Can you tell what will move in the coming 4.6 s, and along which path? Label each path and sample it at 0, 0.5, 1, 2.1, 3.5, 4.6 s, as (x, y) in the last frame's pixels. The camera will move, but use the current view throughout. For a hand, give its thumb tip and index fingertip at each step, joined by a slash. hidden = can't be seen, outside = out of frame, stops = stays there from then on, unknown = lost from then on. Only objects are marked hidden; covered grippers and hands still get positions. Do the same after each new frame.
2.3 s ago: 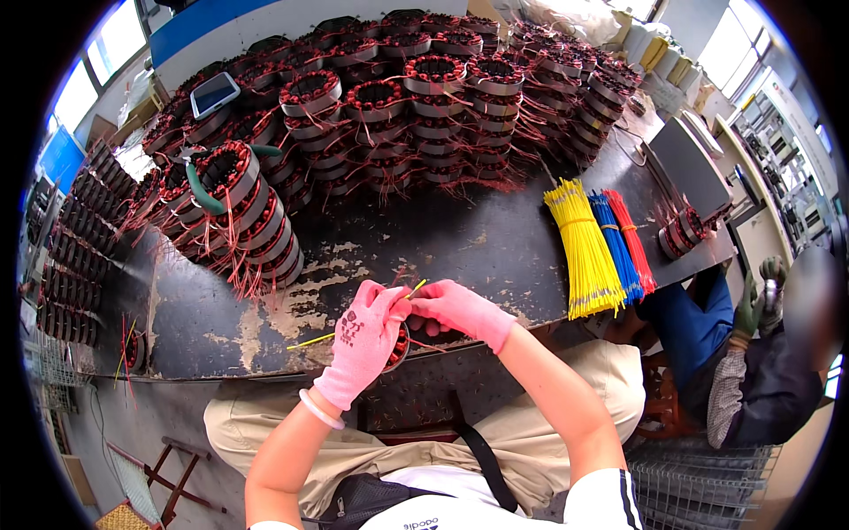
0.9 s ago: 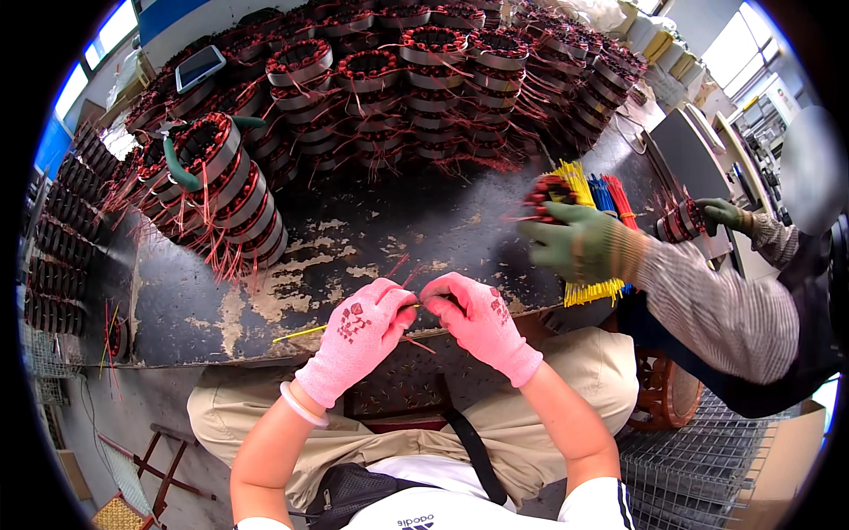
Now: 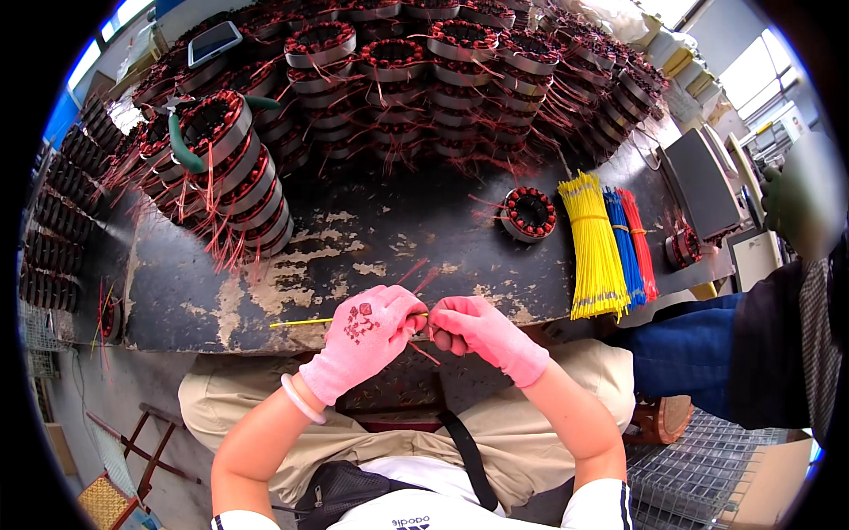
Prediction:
yellow lead wire: (353, 319) (348, 328) (347, 331) (345, 329) (337, 325) (345, 330)
left hand: (409, 320)/(414, 311) (406, 328)/(408, 319) (403, 328)/(408, 319) (404, 330)/(409, 320) (400, 332)/(405, 321) (361, 297)/(364, 286)
right hand: (433, 317)/(428, 328) (425, 316)/(428, 313) (431, 325)/(427, 331) (426, 327)/(427, 324) (424, 325)/(424, 329) (555, 292)/(558, 293)

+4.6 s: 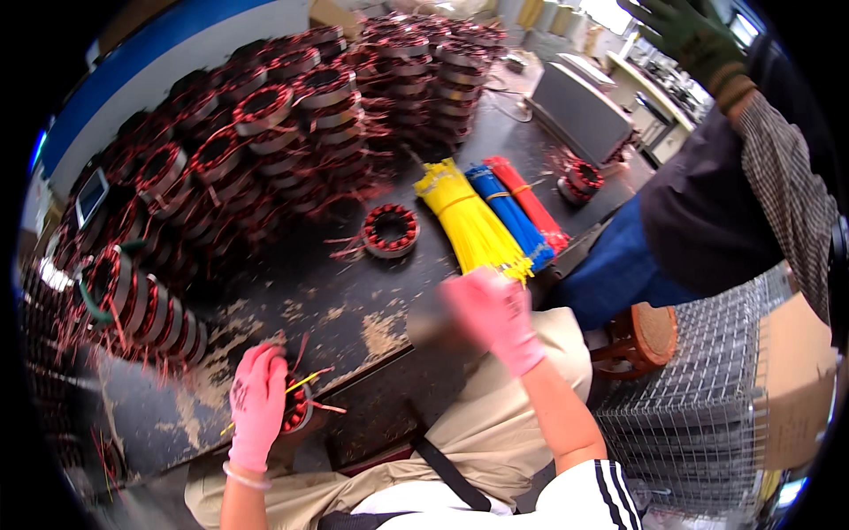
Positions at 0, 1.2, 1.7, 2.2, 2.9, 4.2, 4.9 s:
stator ring with red copper windings: (285, 404) (268, 403) (268, 403) (268, 403) hidden hidden hidden
blue lead wire: hidden (279, 446) (274, 390) (277, 379) (281, 385) stops
left hand: (279, 364)/(280, 354) (317, 433)/(324, 429) (297, 365)/(289, 346) (316, 370)/(315, 358) (331, 372)/(323, 362) (328, 375)/(329, 368) (328, 377)/(329, 368)
right hand: (453, 290)/(458, 289) (380, 437)/(384, 431) (319, 363)/(316, 359) (349, 362)/(340, 353) (336, 350)/(335, 349) (349, 366)/(343, 343) (345, 364)/(353, 362)

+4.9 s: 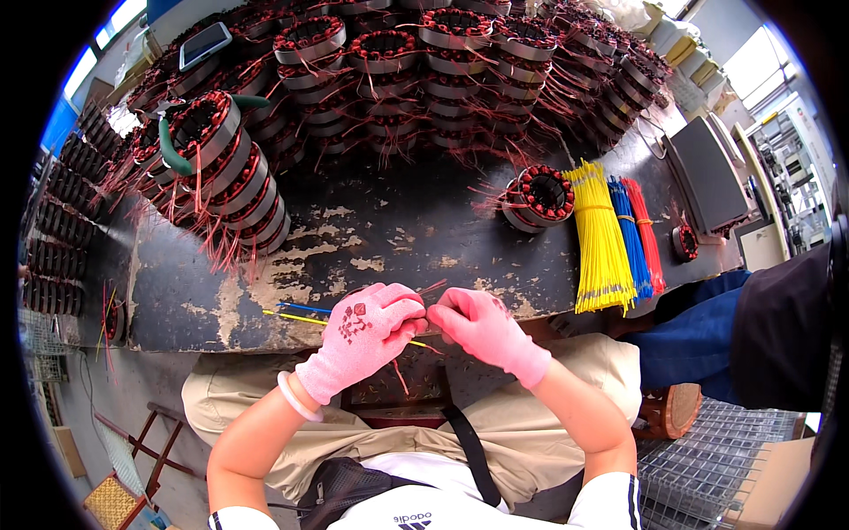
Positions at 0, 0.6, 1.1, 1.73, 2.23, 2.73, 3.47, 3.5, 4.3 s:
stator ring with red copper windings: hidden hidden (282, 419) (368, 324) stops
left hand: (410, 325)/(417, 317) (407, 327)/(414, 321) (411, 330)/(415, 321) (408, 328)/(413, 318) (409, 328)/(413, 321) (389, 313)/(396, 301) (385, 301)/(394, 276) (385, 300)/(393, 276) (378, 298)/(384, 276)
right hand: (434, 318)/(441, 318) (471, 345)/(486, 342) (430, 330)/(432, 328) (437, 327)/(441, 323) (439, 330)/(443, 319) (437, 329)/(415, 316) (664, 284)/(662, 299) (662, 284)/(659, 300) (653, 280)/(653, 282)

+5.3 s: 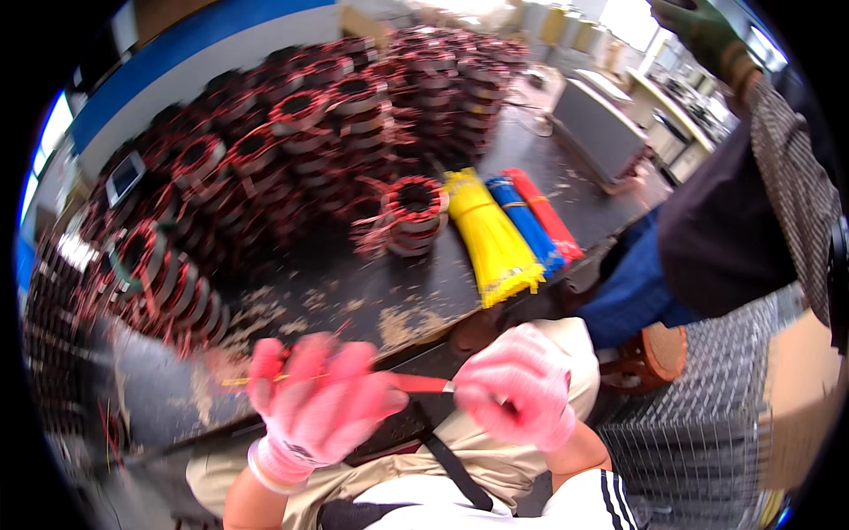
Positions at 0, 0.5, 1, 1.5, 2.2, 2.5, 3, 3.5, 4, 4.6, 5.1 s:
red lead wire: (338, 372) (285, 366) (276, 348) (305, 383) (278, 395) (263, 394) (284, 379) stops
left hand: (359, 374)/(353, 358) (313, 351)/(309, 332) (325, 369)/(332, 350) (302, 401)/(282, 356) (321, 387)/(315, 368) (288, 371)/(291, 358) (309, 349)/(306, 333) (315, 358)/(315, 350) (327, 359)/(322, 347) (334, 363)/(331, 353) (334, 364)/(332, 354)
right hand: (460, 377)/(473, 377) (335, 332)/(334, 331) (369, 299)/(359, 300) (313, 359)/(299, 353) (330, 368)/(324, 358) (371, 330)/(374, 330) (337, 349)/(333, 344) (346, 349)/(340, 338) (342, 342)/(335, 335) (352, 359)/(337, 325) (358, 359)/(354, 354)

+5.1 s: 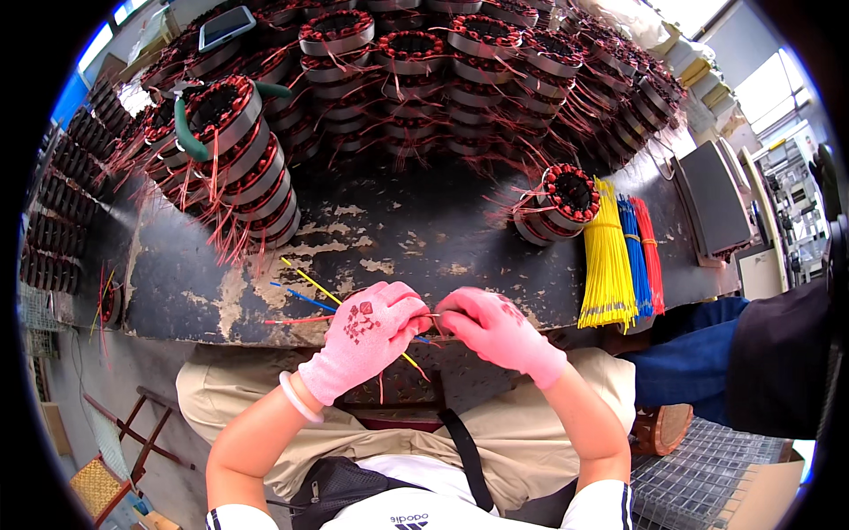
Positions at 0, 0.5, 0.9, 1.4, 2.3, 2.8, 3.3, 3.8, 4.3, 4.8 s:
red lead wire: (348, 317) (347, 318) (349, 316) (348, 317) (349, 317) (350, 319) (349, 320) (348, 324) (331, 329) (331, 329)
left hand: (416, 324)/(420, 315) (416, 323)/(419, 314) (415, 323)/(420, 313) (417, 325)/(420, 316) (415, 327)/(422, 319) (418, 329)/(424, 319) (417, 326)/(423, 319) (423, 323)/(424, 316) (375, 351)/(395, 289) (390, 357)/(404, 284)
right hand: (445, 329)/(441, 322) (440, 310)/(445, 300) (437, 323)/(434, 326) (435, 312)/(437, 306) (440, 327)/(441, 318) (443, 320)/(442, 322) (441, 325)/(442, 324) (446, 330)/(436, 311) (454, 318)/(421, 305) (348, 181)/(355, 116)

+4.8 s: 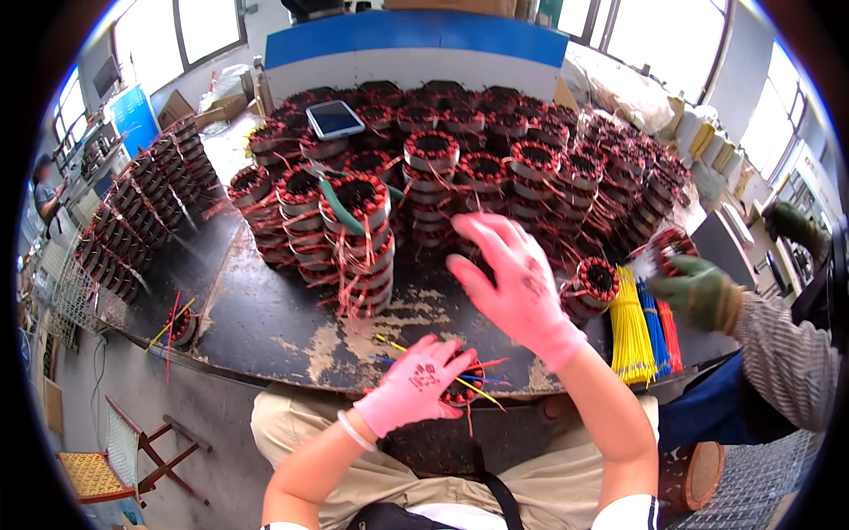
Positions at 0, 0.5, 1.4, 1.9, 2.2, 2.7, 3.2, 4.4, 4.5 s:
stator ring with red copper windings: (456, 378) (462, 378) (432, 375) (441, 371) (438, 365) (437, 368) (432, 365) (431, 354) (430, 354)
green-handled wire cutters: (342, 192) (355, 189) (528, 333) (536, 339) (497, 388) (519, 386) (499, 383) stops
left hand: (457, 411)/(474, 350) (468, 411)/(479, 349) (434, 407)/(443, 344) (449, 398)/(446, 339) (495, 376)/(501, 375) (433, 407)/(442, 339) (420, 404)/(444, 342) (427, 388)/(428, 326) (427, 388)/(428, 326)
right hand: (456, 267)/(463, 224) (321, 201)/(361, 167) (504, 337)/(503, 323) (513, 342)/(504, 354) (497, 414)/(467, 418) (523, 392)/(500, 401) (505, 385)/(485, 401) (518, 379)/(492, 398) (514, 378)/(489, 400)

